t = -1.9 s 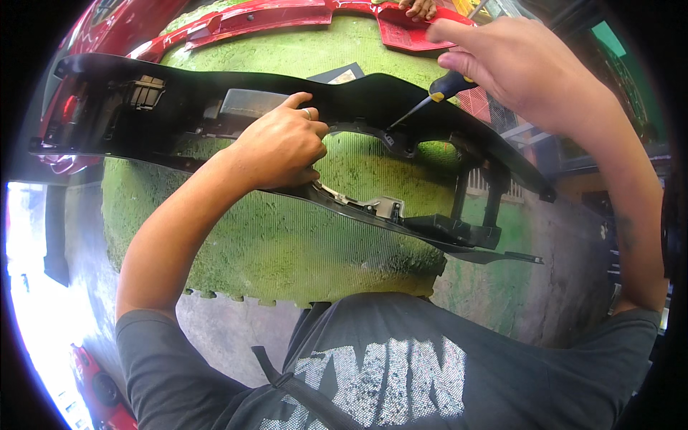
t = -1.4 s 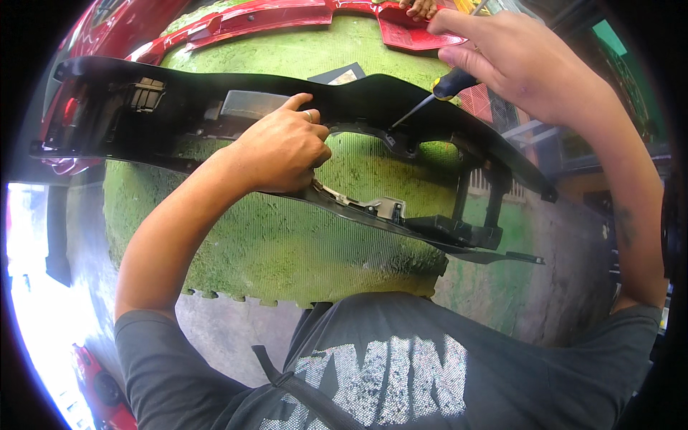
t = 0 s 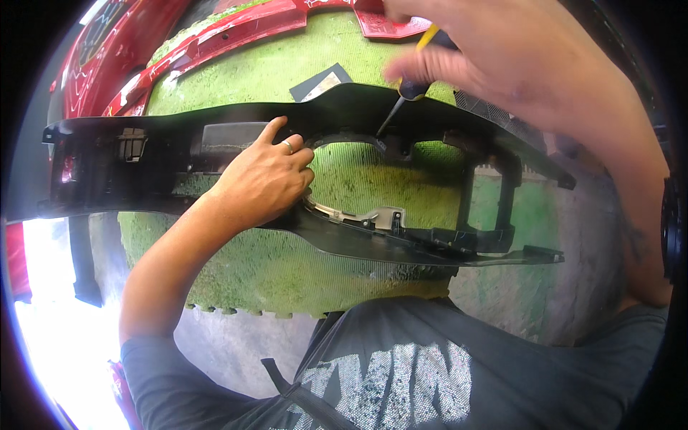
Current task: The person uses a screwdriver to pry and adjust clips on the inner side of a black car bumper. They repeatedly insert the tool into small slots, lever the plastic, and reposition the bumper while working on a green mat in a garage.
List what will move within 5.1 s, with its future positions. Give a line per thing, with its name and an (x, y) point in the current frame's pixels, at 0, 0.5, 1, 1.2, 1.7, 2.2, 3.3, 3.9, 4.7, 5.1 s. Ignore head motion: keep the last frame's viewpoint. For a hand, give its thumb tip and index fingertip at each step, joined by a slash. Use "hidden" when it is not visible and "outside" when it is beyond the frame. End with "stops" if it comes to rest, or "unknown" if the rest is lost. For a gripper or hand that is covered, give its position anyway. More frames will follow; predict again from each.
black plastic car bumper panel: (296, 172) (300, 171) (287, 168) (281, 171) (272, 170) hidden hidden hidden (273, 169) (269, 173)
yellow and black screwdriver: (412, 88) (410, 79) (404, 80) (330, 82) (261, 131) (256, 126) (253, 131) (258, 127) (255, 138) (222, 159)
left hand: (297, 183)/(290, 183) (304, 186)/(295, 181) (289, 189)/(289, 165) (278, 187)/(293, 133) (281, 186)/(294, 126) unknown
right hand: (404, 69)/(405, 22) (429, 68)/(395, 21) (398, 65)/(412, 20) (338, 79)/(347, 29) (264, 120)/(275, 75) (256, 113)/(272, 68) (246, 119)/(261, 68) (251, 115)/(269, 70) (216, 125)/(281, 80) (239, 165)/(219, 115)

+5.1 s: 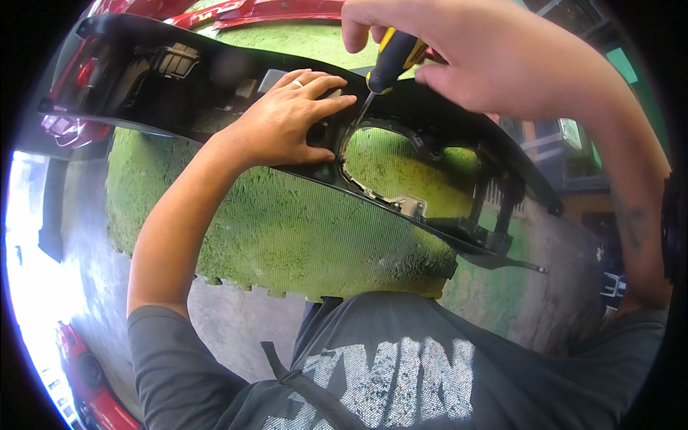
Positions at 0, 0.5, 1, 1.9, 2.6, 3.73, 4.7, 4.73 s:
black plastic car bumper panel: (319, 134) (329, 144) (331, 147) (336, 144) (339, 149) (347, 158) (337, 150) (336, 150)
yellow and black screwdriver: (381, 77) (401, 72) (389, 72) (407, 69) hidden (378, 55) (508, 222) (508, 222)
left hand: (323, 149)/(357, 97) (395, 111)/(408, 63) (408, 94)/(384, 74) (395, 115)/(387, 92) (357, 105)/(365, 92) (364, 118)/(368, 100) (359, 119)/(366, 105) (358, 120)/(367, 105)
right hand: (413, 87)/(390, 45) (451, 87)/(368, 13) (415, 62)/(443, 38) (458, 67)/(448, 55) (391, 60)/(390, 8) (454, 86)/(462, 27) (509, 236)/(544, 196) (509, 236)/(544, 196)

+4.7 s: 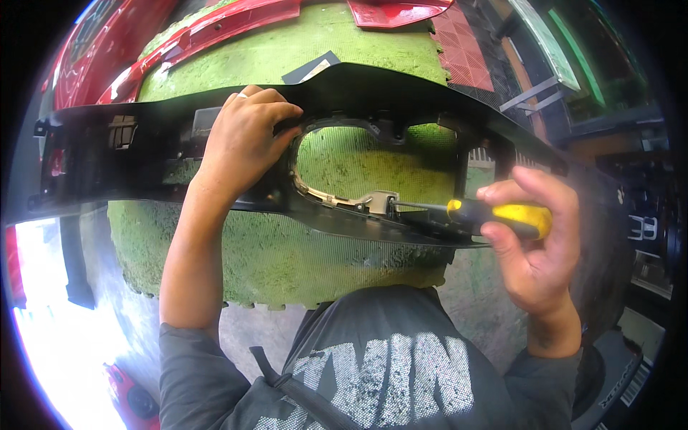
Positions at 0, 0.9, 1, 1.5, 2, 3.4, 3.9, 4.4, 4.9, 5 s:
black plastic car bumper panel: (277, 170) (277, 169) (277, 169) (277, 171) (277, 170) (270, 152) (264, 160) (261, 143) (263, 120) (262, 118)
yellow and black screwdriver: (469, 212) (468, 205) (461, 213) (454, 238) (468, 212) (365, 64) (396, 58) stops
left hand: (291, 131)/(294, 112) (291, 130)/(295, 111) (291, 130)/(295, 111) (294, 128)/(297, 108) (296, 127)/(298, 106) (278, 206)/(303, 188) (292, 199)/(313, 178) (362, 202)/(355, 169) (401, 201)/(398, 169) (400, 201)/(397, 168)
right hand: (477, 227)/(510, 170) (477, 223)/(503, 166) (472, 235)/(492, 179) (460, 275)/(440, 243) (494, 243)/(457, 184) (396, 67)/(381, 48) (426, 90)/(412, 47) (404, 204)/(410, 183) (406, 176)/(407, 162) (409, 172)/(410, 159)

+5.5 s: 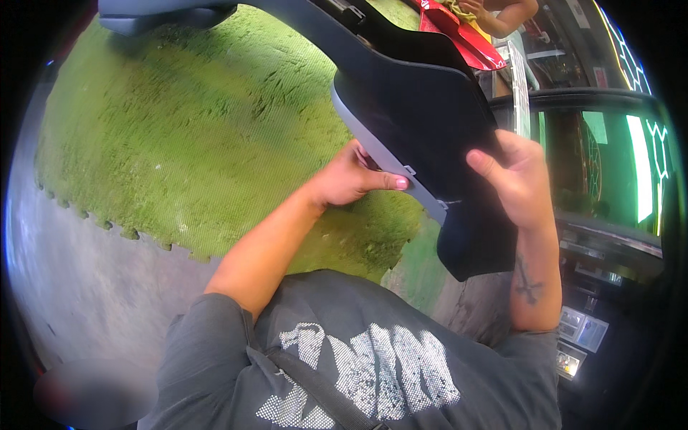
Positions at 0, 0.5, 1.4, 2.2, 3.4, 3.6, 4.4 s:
black plastic car bumper panel: (344, 45) (365, 51) (371, 49) (338, 77) (303, 92) stops
left hand: (409, 184)/(408, 151) (453, 211)/(445, 206) (448, 205)/(445, 202) (368, 218)/(364, 213) (263, 78)/(259, 92) (262, 79)/(256, 96) (264, 79)/(245, 106)
right hand: (469, 154)/(476, 157) (482, 130)/(490, 123) (460, 119)/(498, 140) (417, 194)/(442, 199) (406, 111)/(415, 122) (406, 111)/(413, 119) (406, 106)/(412, 116)

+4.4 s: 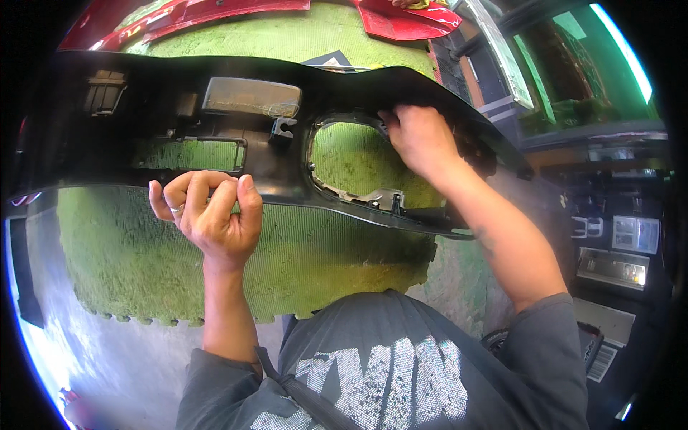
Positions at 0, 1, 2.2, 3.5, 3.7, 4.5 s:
right hand: (384, 116)/(394, 120) (393, 120)/(398, 121) (396, 124)/(395, 115) (392, 123)/(397, 118) (396, 123)/(393, 113) (313, 120)/(331, 124)

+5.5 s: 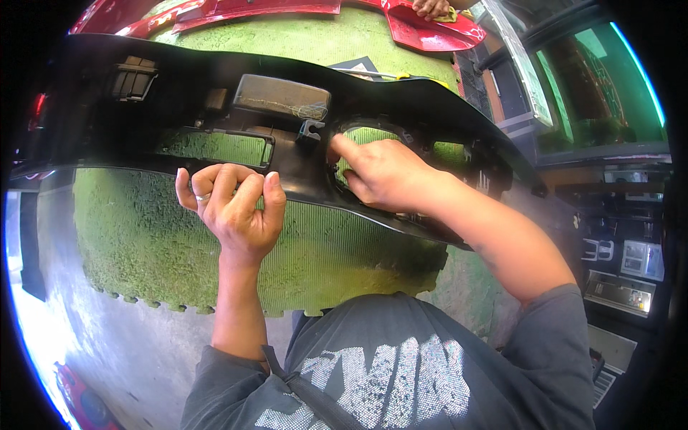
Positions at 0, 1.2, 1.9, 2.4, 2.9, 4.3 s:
black plastic car bumper panel: (307, 154) (311, 160) (310, 158) (314, 154) (321, 150) (321, 150)
yellow and black screwdriver: (396, 76) (396, 76) (396, 76) (396, 76) (396, 76) (412, 72)
left hand: (272, 172)/(264, 195) (265, 176)/(261, 198) (266, 174)/(263, 195) (267, 173)/(263, 194) (244, 234)/(262, 208) (249, 228)/(275, 253)
right hand: (346, 176)/(343, 160) (332, 173)/(342, 166) (386, 208)/(404, 209) (439, 189)/(442, 197) (516, 165)/(515, 181) (433, 85)/(433, 70)

